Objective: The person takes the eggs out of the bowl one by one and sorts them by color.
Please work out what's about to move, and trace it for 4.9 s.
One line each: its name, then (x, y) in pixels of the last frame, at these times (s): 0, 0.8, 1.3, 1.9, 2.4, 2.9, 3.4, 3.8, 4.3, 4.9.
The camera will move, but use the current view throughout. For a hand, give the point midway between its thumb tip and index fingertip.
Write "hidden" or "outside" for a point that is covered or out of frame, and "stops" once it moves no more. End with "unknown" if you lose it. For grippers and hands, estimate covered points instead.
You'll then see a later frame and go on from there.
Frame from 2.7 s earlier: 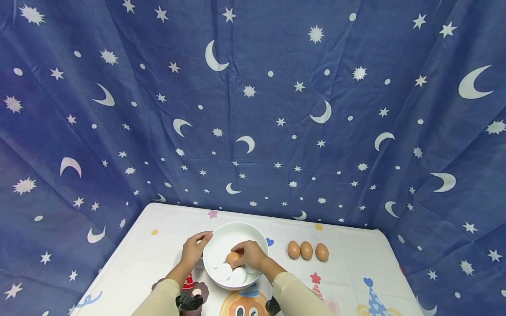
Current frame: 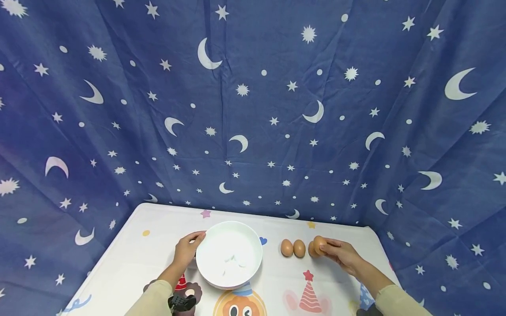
brown egg: (320, 245) (337, 252) (332, 255) (329, 253) stops
right hand: (319, 243) (337, 250) (332, 252) (329, 250) (329, 250) (330, 227) (282, 216) (244, 227) (233, 239) (233, 243)

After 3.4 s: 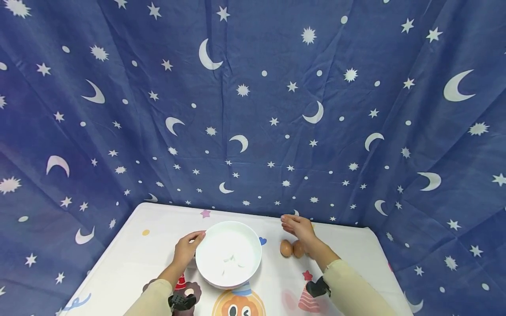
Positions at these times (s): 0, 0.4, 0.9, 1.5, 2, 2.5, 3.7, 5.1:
white egg: (229, 252) (229, 252) (229, 252) (229, 252) (229, 252) (229, 252) (230, 250) (232, 240)
right hand: (281, 216) (244, 227) (233, 239) (233, 243) (227, 244) (226, 248) (226, 251) (229, 239)

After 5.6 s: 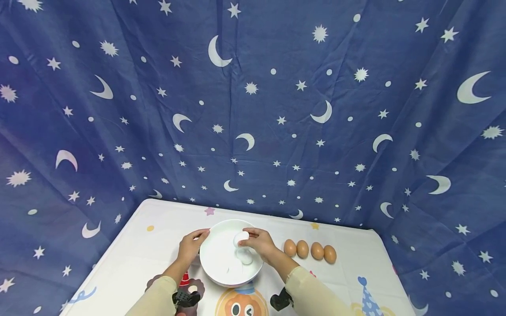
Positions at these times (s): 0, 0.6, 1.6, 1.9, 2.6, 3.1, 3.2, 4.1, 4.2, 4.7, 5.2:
white egg: (241, 239) (247, 242) (278, 253) (289, 261) (292, 269) (290, 270) (289, 270) (290, 268) (290, 268) (287, 267) (283, 266)
right hand: (240, 237) (246, 241) (277, 251) (289, 259) (293, 267) (290, 267) (290, 267) (290, 265) (290, 265) (291, 264) (296, 259)

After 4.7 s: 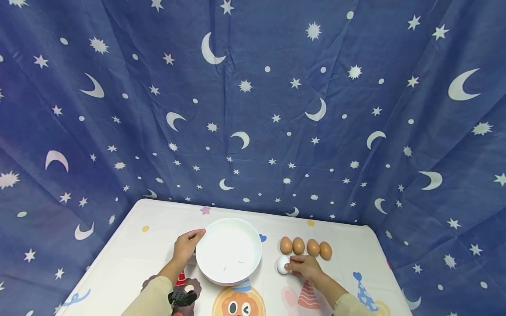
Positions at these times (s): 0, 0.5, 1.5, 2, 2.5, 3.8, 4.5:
right hand: (287, 262) (292, 256) (248, 239) (239, 244) (236, 249) (235, 248) (235, 244)

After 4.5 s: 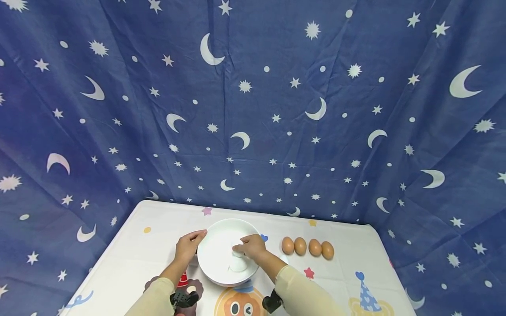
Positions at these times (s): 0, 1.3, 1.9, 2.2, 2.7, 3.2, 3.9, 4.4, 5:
white egg: (238, 249) (264, 254) (287, 261) (297, 264) (301, 267) stops
right hand: (236, 245) (262, 252) (286, 258) (296, 262) (301, 265) (300, 266) (299, 263) (303, 244) (253, 240)

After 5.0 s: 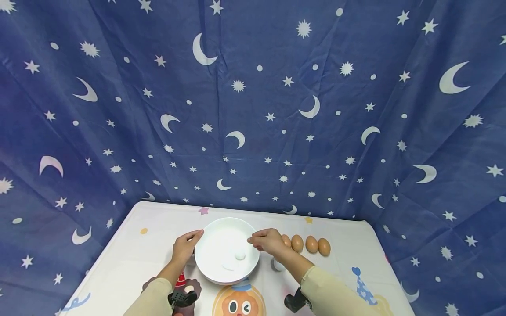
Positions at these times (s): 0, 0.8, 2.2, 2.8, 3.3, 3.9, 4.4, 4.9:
white egg: (240, 254) (240, 254) (234, 249) (232, 247) (231, 248) (233, 253) (235, 256) (249, 256)
right hand: (249, 238) (236, 242) (229, 248) (228, 247) (228, 246) (231, 247) (234, 253) (249, 252)

